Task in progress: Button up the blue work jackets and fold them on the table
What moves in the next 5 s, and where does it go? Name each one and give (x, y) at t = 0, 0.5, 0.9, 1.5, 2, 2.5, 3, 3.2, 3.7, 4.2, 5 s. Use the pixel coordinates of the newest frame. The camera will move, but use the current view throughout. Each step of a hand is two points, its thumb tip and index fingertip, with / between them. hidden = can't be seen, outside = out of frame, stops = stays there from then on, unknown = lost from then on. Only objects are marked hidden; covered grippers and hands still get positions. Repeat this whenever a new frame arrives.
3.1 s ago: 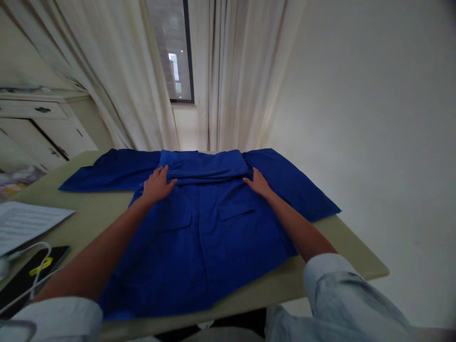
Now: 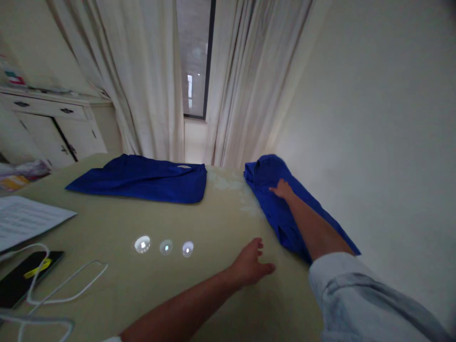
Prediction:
blue work jacket with flap pockets: (292, 205) (294, 210) (294, 215) stops
blue work jacket with reflective stripes: (142, 180) (140, 181) (215, 225) (198, 292) (200, 272) (194, 260) (201, 261) (204, 260) (198, 257) (191, 241) (192, 249)
left hand: (277, 265)/(266, 236) (194, 193)/(192, 196) (211, 209)/(209, 198) (134, 209)/(139, 208) (173, 195)/(171, 189) (184, 187)/(186, 185) (208, 205)/(208, 200) (189, 177)/(189, 178) (163, 190)/(157, 178) (184, 205)/(187, 201) (185, 206)/(188, 201)
right hand: (267, 183)/(279, 178) (257, 226)/(260, 211) (251, 210)/(263, 199) (337, 241)/(306, 230) (252, 212)/(251, 193) (186, 205)/(195, 188) (292, 184)/(299, 173) (298, 199)/(310, 186) (222, 198)/(222, 193) (218, 169)/(218, 163) (224, 191)/(221, 185)

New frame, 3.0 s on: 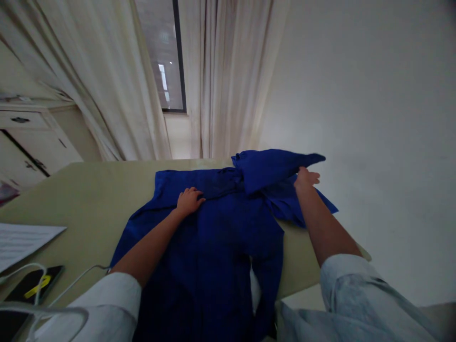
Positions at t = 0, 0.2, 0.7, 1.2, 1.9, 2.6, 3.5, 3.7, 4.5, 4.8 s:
blue work jacket with reflective stripes: (203, 242) (205, 241) (200, 242) (191, 230) (194, 236) (192, 241) (201, 235) (203, 238) (204, 228) (206, 230)
left hand: (203, 197)/(202, 192) (179, 172)/(179, 174) (154, 189)/(146, 178) (179, 201)/(181, 197) (179, 201)/(182, 196) (181, 202)/(186, 195) (235, 224)/(232, 214) (218, 208)/(221, 208) (203, 194)/(206, 189) (208, 196)/(207, 188)
right hand: (277, 164)/(283, 154) (284, 177)/(293, 163) (215, 188)/(214, 184) (207, 161)/(206, 155) (216, 181)/(212, 176) (203, 189)/(210, 187) (209, 185)/(207, 186) (208, 186)/(206, 186) (210, 201)/(210, 202) (215, 221)/(216, 223)

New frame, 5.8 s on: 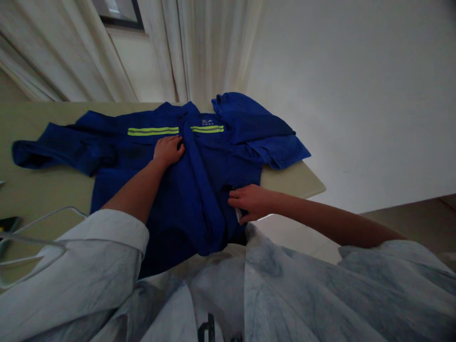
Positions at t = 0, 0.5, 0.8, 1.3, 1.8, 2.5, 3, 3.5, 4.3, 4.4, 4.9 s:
blue work jacket with reflective stripes: (182, 176) (181, 180) (175, 174) (180, 176) (179, 176) (181, 179) (179, 185) (183, 190) (185, 190) (184, 190) (183, 186)
left hand: (184, 145)/(183, 139) (192, 146)/(196, 142) (217, 200)/(209, 197) (191, 185)/(200, 173) (204, 193)/(209, 173) (205, 193)/(209, 177) (205, 192)/(209, 176) (213, 253)/(218, 237) (211, 245)/(214, 239) (209, 241)/(212, 242) (212, 246)/(216, 242)
right hand: (239, 219)/(236, 208) (233, 182)/(241, 186) (232, 184)/(241, 185) (201, 222)/(192, 203) (205, 235)/(198, 216) (210, 247)/(201, 248) (214, 259)/(208, 261) (218, 245)/(213, 236) (218, 240)/(215, 239) (215, 242)/(214, 239) (218, 241)/(216, 243)

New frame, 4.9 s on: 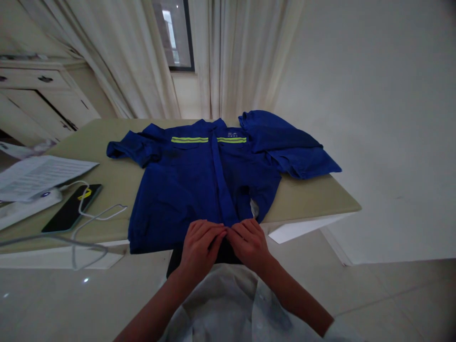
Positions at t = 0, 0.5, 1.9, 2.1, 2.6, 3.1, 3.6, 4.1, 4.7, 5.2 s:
left hand: (222, 234)/(226, 231) (214, 234)/(224, 225) (203, 145)/(204, 143) (201, 137)/(201, 133) (200, 128)/(197, 122) (192, 133)/(196, 131) (206, 146)/(211, 144) (219, 243)/(222, 221) (214, 238)/(223, 233) (216, 239)/(224, 234)
right hand: (228, 231)/(227, 234) (231, 234)/(225, 232) (213, 142)/(214, 137) (221, 130)/(223, 126) (221, 130)/(228, 124) (230, 136)/(225, 133) (218, 149)/(214, 148) (226, 248)/(222, 218) (231, 234)/(224, 231) (231, 232)/(225, 232)

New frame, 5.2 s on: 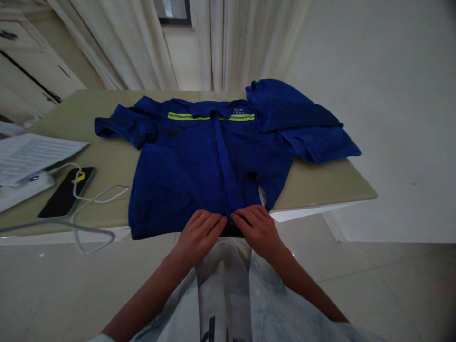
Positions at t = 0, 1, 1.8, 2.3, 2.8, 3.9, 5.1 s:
blue work jacket with reflective stripes: (211, 160) (210, 160) (210, 161) (210, 161) (210, 160) (209, 161) (202, 167)
left hand: (221, 226)/(229, 221) (225, 222)/(231, 217) (230, 220)/(232, 218) (223, 224)/(225, 222) (224, 223)/(227, 222) (223, 228)/(228, 227) (222, 232)/(231, 226)

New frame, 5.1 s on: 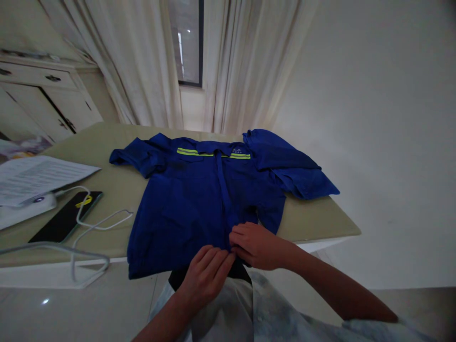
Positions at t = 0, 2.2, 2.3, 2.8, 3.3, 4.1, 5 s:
right hand: (233, 250)/(236, 252) (236, 166)/(235, 166) (241, 162)/(240, 164) (286, 159)/(288, 159) (286, 166)/(293, 167) (292, 164)/(299, 167) (281, 151)/(284, 149)

